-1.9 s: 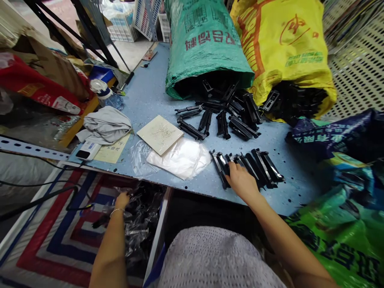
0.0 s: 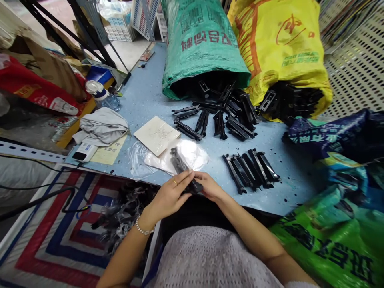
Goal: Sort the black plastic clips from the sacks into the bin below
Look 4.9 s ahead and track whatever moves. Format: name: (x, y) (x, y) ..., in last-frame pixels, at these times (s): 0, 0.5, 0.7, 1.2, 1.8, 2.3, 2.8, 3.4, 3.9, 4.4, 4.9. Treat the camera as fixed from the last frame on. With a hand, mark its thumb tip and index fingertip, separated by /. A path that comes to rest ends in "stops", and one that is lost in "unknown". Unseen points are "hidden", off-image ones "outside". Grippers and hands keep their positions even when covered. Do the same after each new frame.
bunch of black plastic clips: (185, 170) (172, 176) (138, 214) hidden hidden hidden hidden hidden hidden hidden hidden
bunch of black plastic clips: (235, 173) (235, 173) (233, 164) (229, 168) (193, 145) (194, 158) (192, 159) hidden hidden hidden hidden
bunch of black plastic clips: (250, 170) (250, 170) (250, 170) (250, 170) (250, 170) (250, 170) (250, 170) (243, 170) (217, 165) (204, 152) (194, 141)
small clear plastic bag: (182, 166) (172, 175) (138, 213) hidden hidden hidden hidden hidden hidden hidden hidden
left hand: (186, 193)/(193, 173) (177, 219)/(188, 206) (140, 221)/(146, 215) (152, 195)/(152, 198) (179, 158)/(178, 157) (175, 157)/(178, 151) (191, 183)/(202, 169) (139, 200)/(140, 197) (184, 166)/(185, 169) (187, 159)/(185, 157) (178, 157)/(180, 156)
right hand: (190, 180)/(188, 180) (185, 201)/(178, 184) (226, 180)/(225, 173) (235, 177)/(233, 170) (194, 156)/(193, 155) (196, 169)/(194, 172) (193, 171)/(194, 173) (246, 167)/(252, 155) (229, 172)/(226, 164) (206, 166)/(207, 156) (194, 153)/(190, 151)

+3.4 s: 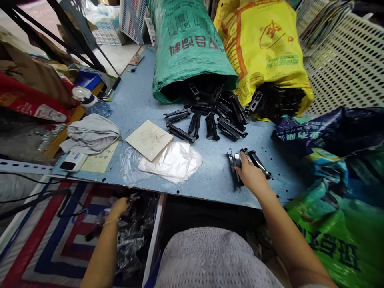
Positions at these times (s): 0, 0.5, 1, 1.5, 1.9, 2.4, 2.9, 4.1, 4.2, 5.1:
bunch of black plastic clips: (236, 169) (210, 166) (196, 154) (185, 144) (183, 162) (154, 210) hidden hidden hidden hidden
bunch of black plastic clips: (259, 164) (259, 164) (259, 164) (259, 164) (259, 164) (259, 164) (247, 161) (186, 167) (186, 160) (123, 219)
small clear plastic bag: hidden hidden (180, 162) (177, 164) (179, 159) (156, 207) hidden hidden hidden hidden
small clear plastic bag: hidden hidden hidden hidden hidden hidden hidden (179, 160) (183, 158) (126, 218)
left hand: (134, 206)/(135, 203) (177, 170)/(179, 172) (181, 162)/(179, 160) (172, 160)/(174, 159) (169, 168)/(174, 150) (152, 221)/(160, 197) unknown
right hand: (239, 166)/(244, 153) (223, 172)/(220, 164) (200, 167)/(201, 158) (187, 156)/(183, 153) (189, 172)/(189, 156) (205, 200)/(192, 191) (250, 167)/(248, 164) (189, 172)/(185, 164) (189, 167)/(186, 163) (177, 196)/(176, 196)

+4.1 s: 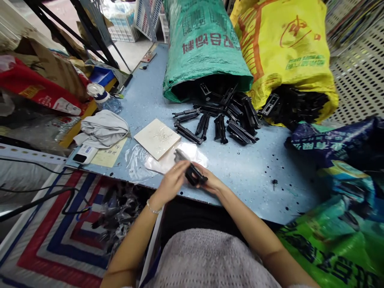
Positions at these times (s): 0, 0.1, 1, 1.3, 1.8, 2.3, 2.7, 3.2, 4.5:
bunch of black plastic clips: (192, 170) (192, 163) (126, 215) hidden hidden hidden hidden hidden hidden
bunch of black plastic clips: (203, 126) (203, 126) (203, 126) (203, 126) (203, 123) (213, 159) (218, 156) (242, 182) (288, 179)
bunch of black plastic clips: (241, 133) (241, 133) (241, 133) (241, 133) (241, 133) (241, 133) (241, 133) (239, 127) (224, 171)
small clear plastic bag: (185, 162) (189, 160) (130, 213) hidden hidden hidden hidden hidden hidden
left hand: (180, 172)/(188, 160) (179, 179)/(189, 170) (135, 214)/(136, 209) (132, 201)/(129, 199) (193, 188)/(196, 183) (215, 152)/(216, 150) (220, 145)/(220, 150) (240, 171)/(235, 174) (222, 163)/(219, 160)
right hand: (194, 174)/(191, 166) (195, 170)/(192, 165) (181, 198)/(180, 197) (193, 187)/(192, 187) (200, 122)/(210, 117) (228, 155)/(223, 158) (221, 168)/(221, 171) (240, 134)/(246, 123) (225, 137)/(227, 138)

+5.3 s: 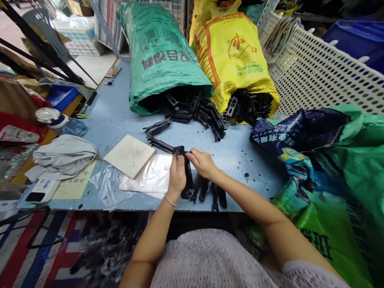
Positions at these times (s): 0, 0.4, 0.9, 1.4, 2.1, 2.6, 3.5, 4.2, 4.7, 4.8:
bunch of black plastic clips: (219, 196) (219, 196) (219, 196) (219, 196) (219, 196) (219, 196) (219, 196) (232, 188) (236, 186) (238, 184)
bunch of black plastic clips: (185, 170) (185, 170) (185, 178) (197, 185) (203, 189) (209, 192) stops
bunch of black plastic clips: hidden hidden hidden (209, 133) (181, 166) (195, 185) (199, 190) stops
bunch of black plastic clips: hidden hidden hidden (217, 121) (217, 121) (216, 124) (184, 170) (191, 191) (187, 193) (191, 188)
left hand: (180, 157)/(185, 154) (185, 159)/(187, 155) (187, 163)/(188, 162) (197, 160)/(192, 153) (181, 158)/(183, 155) (192, 179)/(187, 172) (189, 168)/(185, 161) (192, 181)/(186, 170) (184, 175)/(179, 168) (185, 173)/(181, 166)
right hand: (187, 156)/(191, 163) (193, 184)/(197, 193) (198, 150)/(201, 152) (215, 144)/(216, 148) (189, 181)/(192, 182) (221, 126)/(222, 126) (191, 160)/(195, 163) (196, 176)/(198, 173) (222, 181)/(222, 173) (221, 183)/(220, 173)

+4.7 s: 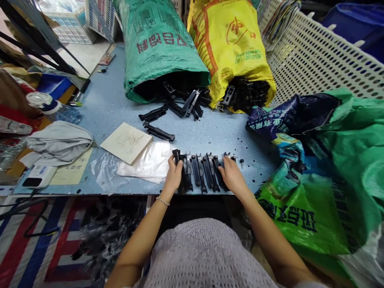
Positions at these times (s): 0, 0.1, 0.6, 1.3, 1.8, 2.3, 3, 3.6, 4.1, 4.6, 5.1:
bunch of black plastic clips: (198, 173) (198, 173) (198, 173) (198, 173) (198, 173) (191, 169) (177, 157) (168, 152) (164, 164) (140, 179) hidden
bunch of black plastic clips: (182, 170) (186, 166) (176, 158) (143, 175) (116, 206) hidden hidden hidden hidden hidden hidden
small clear plastic bag: hidden hidden (158, 160) (151, 167) (127, 203) hidden hidden hidden hidden hidden hidden
small clear plastic bag: hidden hidden hidden hidden hidden hidden (152, 163) (156, 164) (152, 163) (141, 177) hidden
left hand: (181, 159)/(176, 154) (181, 156)/(177, 151) (164, 164)/(164, 163) (138, 169)/(143, 155) (122, 230)/(129, 216) (120, 218)/(120, 218) (164, 186)/(163, 173) (157, 163)/(155, 166) (138, 166)/(145, 155) (150, 216)/(158, 200) unknown
right hand: (217, 164)/(217, 157) (216, 165)/(215, 157) (186, 168)/(183, 162) (170, 173)/(162, 183) (168, 199)/(163, 189) (198, 175)/(198, 169) (181, 165)/(178, 159) (170, 161)/(167, 160) (166, 172)/(165, 172) (161, 191)/(156, 180) (214, 177)/(214, 172)

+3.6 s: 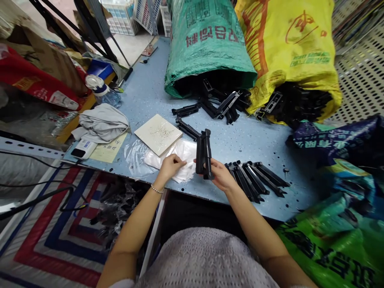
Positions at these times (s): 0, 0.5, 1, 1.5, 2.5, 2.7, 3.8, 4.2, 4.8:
bunch of black plastic clips: (240, 181) (240, 181) (240, 181) (234, 180) (205, 150) (207, 153) (193, 156) (185, 161) hidden
bunch of black plastic clips: (204, 154) (197, 165) (173, 175) hidden hidden hidden hidden hidden hidden
small clear plastic bag: (184, 162) (181, 161) (173, 173) hidden hidden hidden hidden hidden hidden
left hand: (184, 161)/(182, 163) (167, 160)/(175, 151) (177, 215)/(187, 200) unknown
right hand: (203, 163)/(198, 161) (197, 174)/(194, 172) (189, 192)/(184, 179) (242, 189)/(243, 184) (205, 157)/(201, 156) (207, 159)/(202, 158) (194, 162)/(192, 159) (188, 169)/(185, 162) (259, 183)/(261, 178)

